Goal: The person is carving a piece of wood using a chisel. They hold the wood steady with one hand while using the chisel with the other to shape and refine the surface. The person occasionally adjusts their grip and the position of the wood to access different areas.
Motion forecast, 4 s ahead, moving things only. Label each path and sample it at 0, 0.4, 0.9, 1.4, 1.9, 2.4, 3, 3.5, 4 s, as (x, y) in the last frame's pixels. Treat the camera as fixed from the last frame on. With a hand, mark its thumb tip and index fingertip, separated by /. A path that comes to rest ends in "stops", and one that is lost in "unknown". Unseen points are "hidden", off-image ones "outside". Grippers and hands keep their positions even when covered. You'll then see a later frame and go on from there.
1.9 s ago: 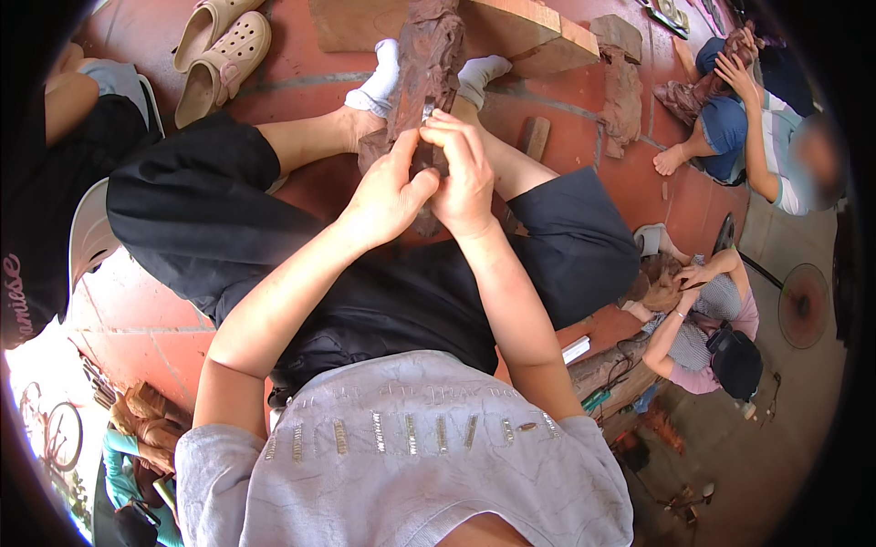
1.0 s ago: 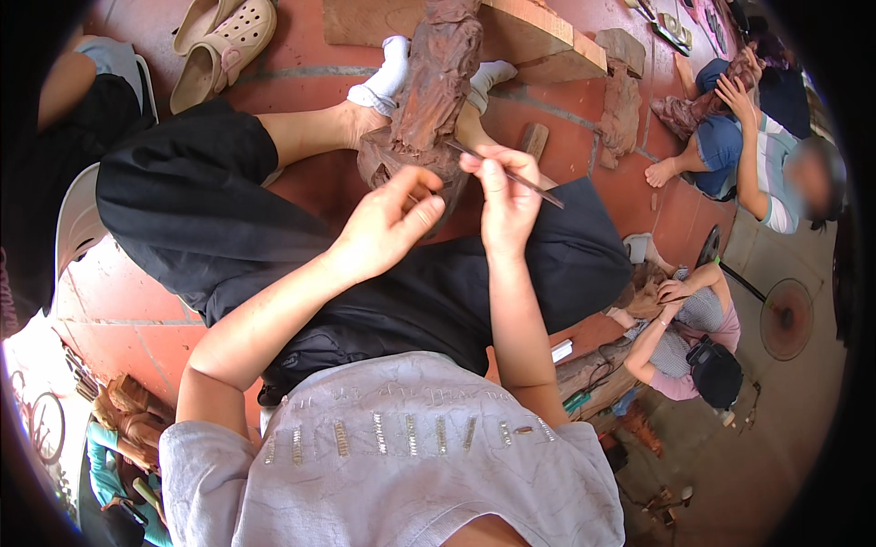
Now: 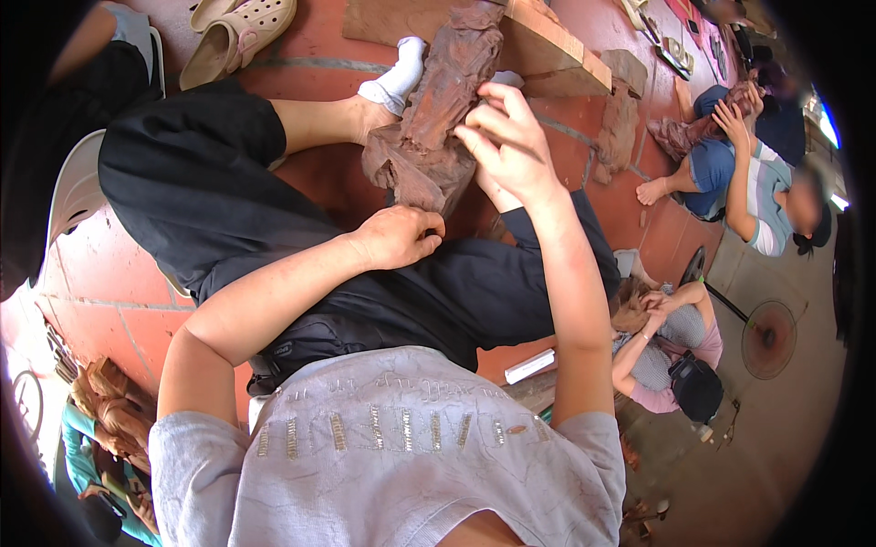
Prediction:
flat metal chisel: (495, 138) (499, 128) (505, 137) (519, 142) (486, 136) (500, 133) (474, 123) (503, 109) (485, 112)
right hand: (467, 127)/(476, 119) (468, 122)/(477, 114) (468, 121)/(476, 114) (475, 122)/(479, 113) (469, 127)/(472, 114) (467, 129)/(469, 119) (453, 124)/(460, 115) (455, 112)/(461, 107) (450, 117)/(458, 109)

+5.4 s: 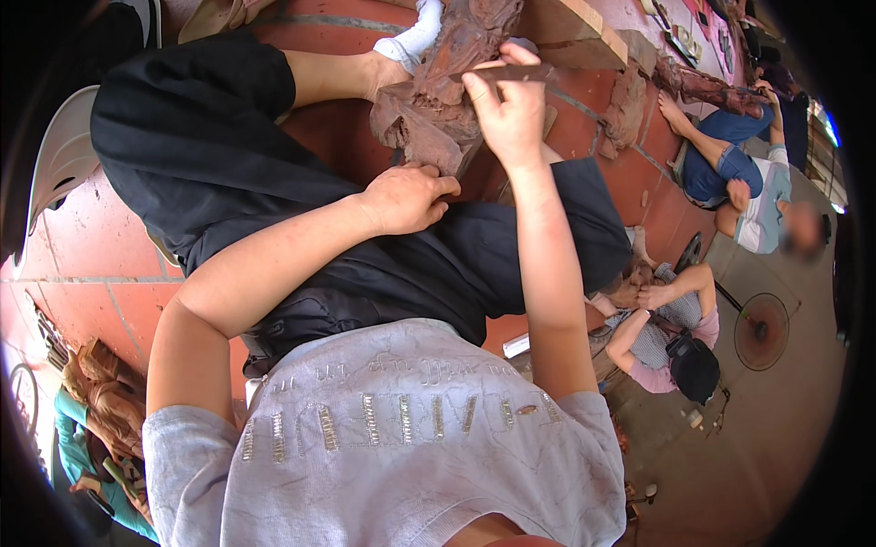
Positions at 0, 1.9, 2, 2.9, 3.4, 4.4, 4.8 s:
flat metal chisel: (504, 74) (500, 70) (510, 65) (560, 129) (484, 162) (462, 134) (464, 125)
left hand: (440, 209)/(451, 191) (441, 208)/(453, 191) (441, 208)/(453, 191) (444, 207)/(452, 193) (463, 167)/(451, 187) (461, 140)/(447, 152) (464, 134)/(445, 146)
right hand: (460, 80)/(469, 77) (468, 75)/(478, 71) (470, 74)/(481, 69) (523, 120)/(532, 112) (471, 130)/(475, 112) (471, 120)/(468, 84) (473, 106)/(474, 78)

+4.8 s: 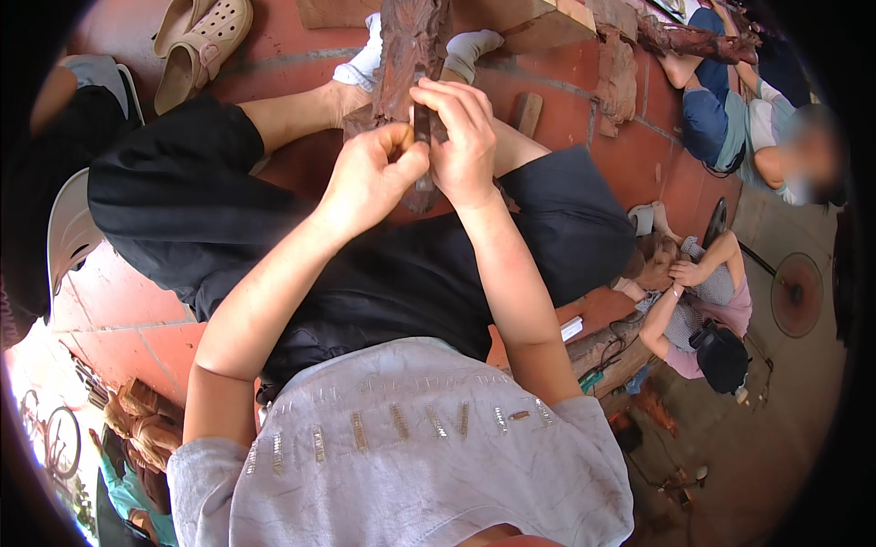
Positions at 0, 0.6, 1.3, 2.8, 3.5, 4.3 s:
flat metal chisel: (422, 144) (400, 159) (407, 148) (394, 166) (486, 119) (479, 100)
left hand: (422, 153)/(409, 168) (400, 178)/(388, 192) (408, 156)/(392, 172) (390, 180)/(382, 194) (437, 227)/(424, 223) (422, 220)/(414, 211)
right hand: (430, 121)/(419, 93) (410, 147)/(399, 128) (423, 127)/(412, 101) (400, 146)/(398, 127) (462, 106)/(478, 97) (448, 103)/(456, 84)

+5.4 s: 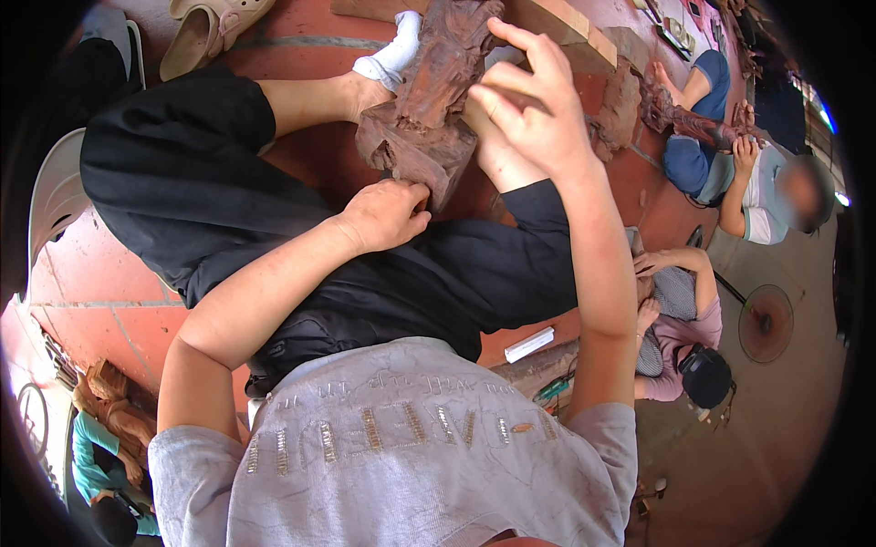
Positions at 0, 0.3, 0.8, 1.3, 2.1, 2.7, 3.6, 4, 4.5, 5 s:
flat metal chisel: (504, 98) (503, 104) (499, 92) (538, 174) (498, 212) (483, 221) (496, 111) (513, 106) (493, 127) (518, 89)
dark brown carved wooden statue: (435, 85) (434, 85) (435, 87) (437, 83) (416, 80) (426, 83) (441, 78) (441, 83) stops
left hand: (423, 217)/(414, 209) (423, 217)/(413, 208) (424, 217)/(415, 206) (425, 203)/(410, 198) (381, 195)/(395, 149) (396, 215)/(407, 176) (431, 230)/(453, 192) (425, 243)/(448, 202) (422, 241)/(447, 201) (414, 241)/(442, 202)
right hand: (481, 91)/(494, 83) (479, 94)/(492, 86) (470, 90)/(480, 80) (531, 168)/(527, 164) (515, 205)/(492, 197) (459, 201)/(460, 190) (461, 105)/(468, 97) (471, 102)/(474, 94) (454, 114)/(461, 105) (466, 95)/(474, 85)

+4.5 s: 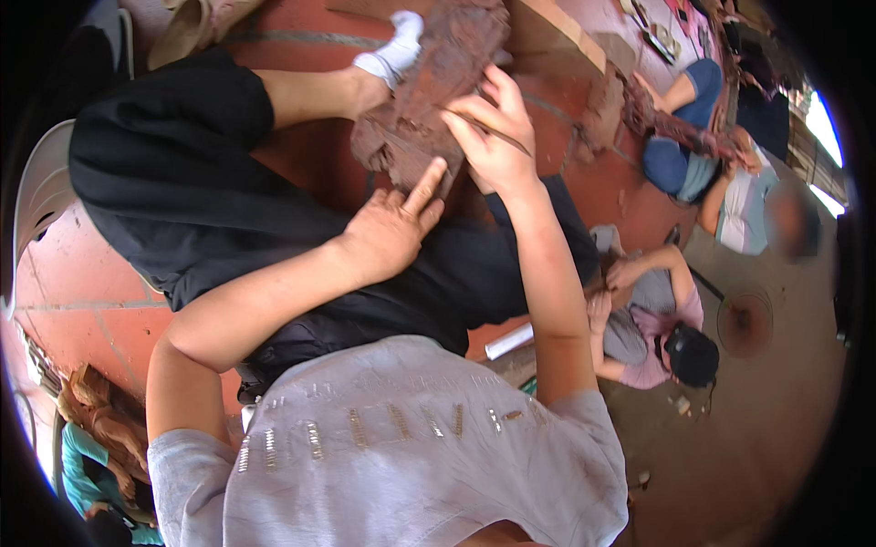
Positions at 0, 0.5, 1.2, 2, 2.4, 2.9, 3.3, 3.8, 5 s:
flat metal chisel: (486, 129) (511, 92) (514, 86) (514, 110) (482, 114) (502, 92) (499, 94) (472, 94) (522, 104)
right hand: (448, 115)/(455, 105) (460, 96)/(469, 87) (468, 82)/(476, 76) (457, 102)/(465, 95) (451, 104)/(456, 98) (460, 94)/(462, 92) (448, 99)/(458, 98) (447, 93)/(457, 93) (465, 96)/(474, 88)

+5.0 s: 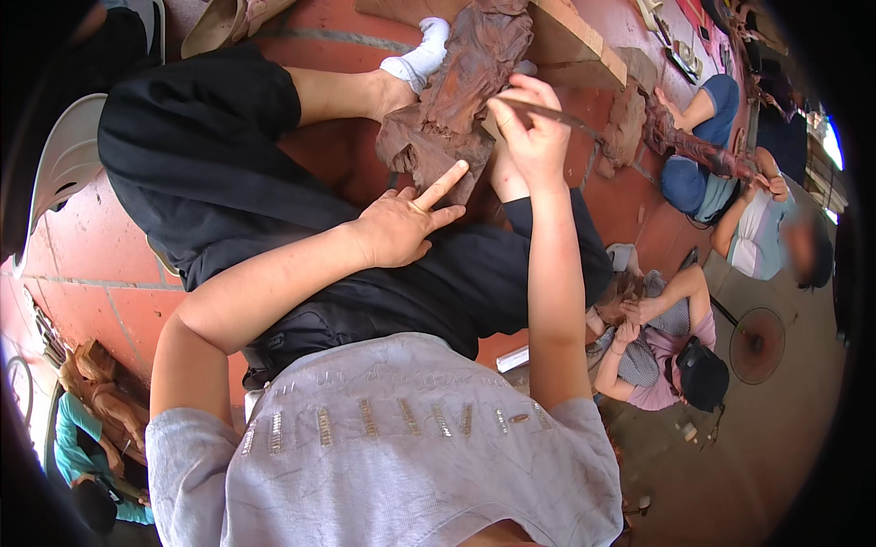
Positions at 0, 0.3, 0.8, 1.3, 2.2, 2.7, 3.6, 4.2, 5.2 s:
flat metal chisel: (545, 114) (545, 106) (519, 110) (537, 95) (526, 93) (570, 110) (517, 186) (525, 201) (516, 207)
dark brown carved wooden statue: (458, 90) (458, 89) (457, 90) (455, 89) (455, 89) (460, 90) (452, 83) (429, 77) (439, 84)
left hand: (418, 244)/(458, 211) (419, 245)/(458, 212) (419, 245)/(460, 212) (419, 244)/(459, 212) (418, 247)/(460, 213) (417, 244)/(457, 212) (400, 199)/(416, 149) (460, 89)/(413, 30) (449, 111)/(457, 78)
right hand: (490, 103)/(498, 95) (498, 93)/(505, 89) (476, 106)/(482, 104) (496, 89)/(500, 88) (481, 97)/(489, 94) (520, 98)/(519, 85) (513, 178)/(495, 167) (535, 192)/(510, 184) (514, 195)/(499, 189)

